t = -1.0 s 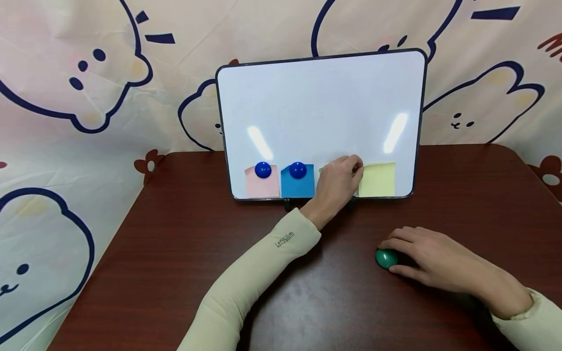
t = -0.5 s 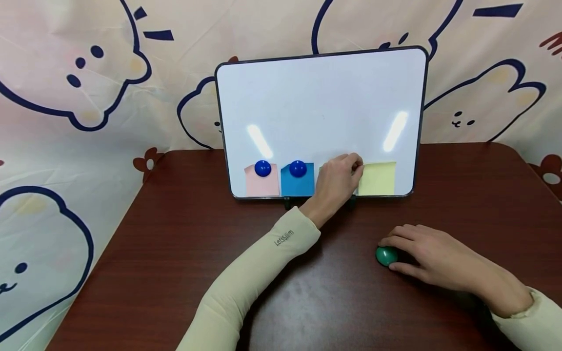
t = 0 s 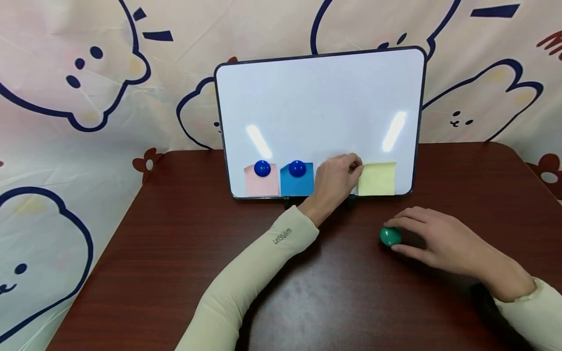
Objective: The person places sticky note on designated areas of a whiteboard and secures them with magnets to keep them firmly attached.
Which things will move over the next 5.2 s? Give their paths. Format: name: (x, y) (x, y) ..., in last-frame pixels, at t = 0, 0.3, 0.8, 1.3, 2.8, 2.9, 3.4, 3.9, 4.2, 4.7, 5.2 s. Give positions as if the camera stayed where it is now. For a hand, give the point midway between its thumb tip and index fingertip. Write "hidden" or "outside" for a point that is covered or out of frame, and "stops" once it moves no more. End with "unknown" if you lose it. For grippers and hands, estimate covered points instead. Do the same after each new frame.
green round magnet: (390, 236) (391, 228) (396, 211) (397, 201) (385, 172) (384, 171) (378, 168) stops
right hand: (384, 240) (384, 232) (393, 215) (395, 205) (381, 173) (380, 173) (374, 170) stops

